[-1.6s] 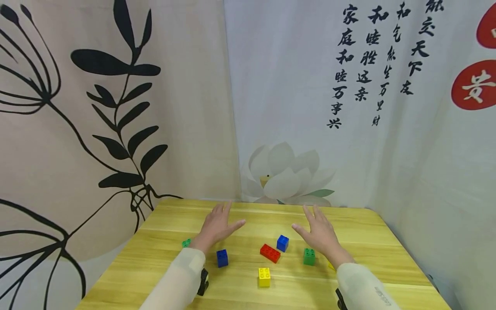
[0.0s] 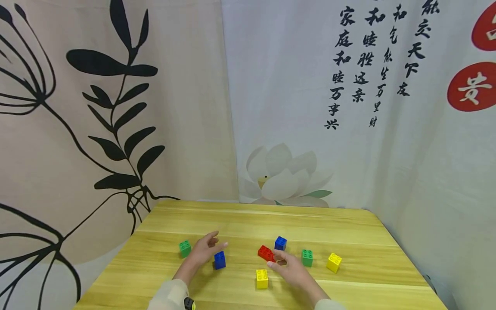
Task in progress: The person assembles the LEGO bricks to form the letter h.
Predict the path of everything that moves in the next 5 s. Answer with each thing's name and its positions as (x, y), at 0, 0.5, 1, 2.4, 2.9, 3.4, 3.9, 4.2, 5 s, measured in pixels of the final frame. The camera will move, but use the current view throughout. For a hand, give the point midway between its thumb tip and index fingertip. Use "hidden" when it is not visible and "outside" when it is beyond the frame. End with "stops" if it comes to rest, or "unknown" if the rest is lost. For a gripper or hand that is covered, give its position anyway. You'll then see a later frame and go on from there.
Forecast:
blue square brick: (219, 260) (219, 260) (219, 260) (219, 259) (219, 259) (222, 255) (229, 249) (235, 249) (245, 256)
yellow square brick: (262, 279) (262, 279) (262, 279) (255, 274) (248, 269) stops
left hand: (218, 236) (215, 246) (214, 254) (213, 258) (213, 257) (217, 253) (223, 246) (229, 244) (241, 253)
right hand: (264, 255) (261, 267) (259, 272) (252, 273) (245, 267) stops

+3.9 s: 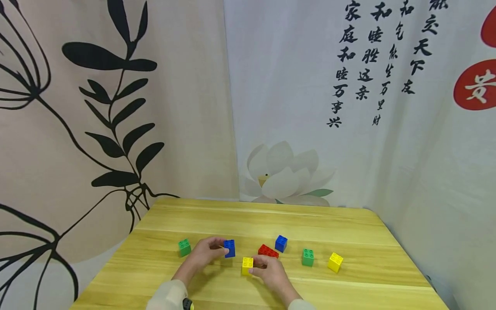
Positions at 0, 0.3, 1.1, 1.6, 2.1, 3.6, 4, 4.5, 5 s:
blue square brick: (229, 248) (235, 248) (246, 255) (247, 257) (248, 257) (248, 258) (248, 258) (242, 256) (242, 255)
left hand: (224, 245) (229, 244) (241, 252) (242, 254) (243, 254) (243, 254) (243, 255) (238, 252) (235, 251)

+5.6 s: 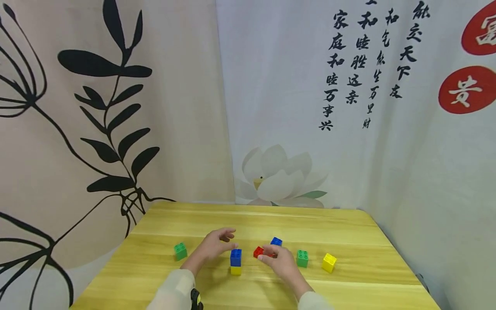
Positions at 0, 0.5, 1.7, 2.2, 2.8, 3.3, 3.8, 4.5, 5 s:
yellow square brick: (329, 263) (329, 263) (329, 263) (329, 263) (328, 262) (328, 262) (328, 262) (318, 252) (311, 248)
left hand: (234, 237) (245, 222) (287, 229) (294, 243) (296, 252) (296, 253) (297, 255) (298, 260) (298, 261)
right hand: (255, 252) (278, 231) (323, 234) (330, 247) (328, 257) (327, 260) (326, 260) (316, 251) (308, 244)

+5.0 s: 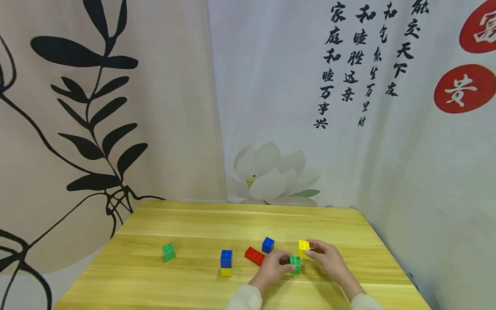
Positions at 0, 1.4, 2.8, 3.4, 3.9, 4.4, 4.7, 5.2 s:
yellow square brick: (304, 249) (298, 256) stops
right hand: (301, 245) (295, 253) stops

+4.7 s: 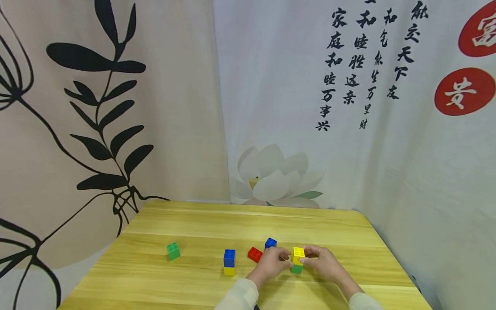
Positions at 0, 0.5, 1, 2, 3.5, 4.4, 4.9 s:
left hand: (288, 260) (287, 255) (285, 243) (269, 222) (232, 226) (224, 250) (225, 254)
right hand: (295, 254) (295, 254) (298, 245) (294, 231) (259, 244) (261, 254) (260, 255)

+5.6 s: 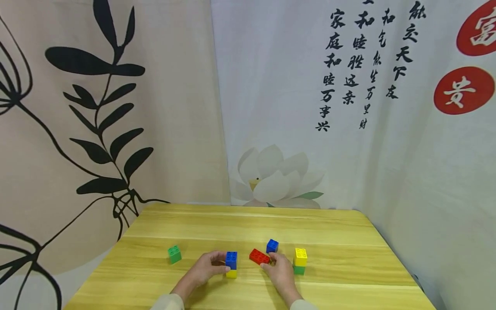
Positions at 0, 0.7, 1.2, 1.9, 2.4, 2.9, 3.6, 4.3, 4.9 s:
blue square brick: (232, 260) (231, 261) (232, 261) (232, 260) (233, 259) (239, 259) (252, 258) (265, 259) (278, 258)
yellow square brick: (232, 274) (232, 274) (232, 274) (232, 273) (234, 272) (239, 272) (251, 271) (264, 272) (276, 270)
long red brick: (260, 257) (260, 259) (260, 259) (258, 258) (255, 248) (265, 239) (281, 238) (292, 239) (297, 240)
left hand: (226, 263) (226, 265) (227, 264) (227, 264) (228, 263) (234, 262) (246, 262) (259, 262) (271, 261)
right hand: (261, 258) (260, 260) (260, 260) (259, 259) (256, 249) (265, 239) (282, 238) (293, 238) (298, 240)

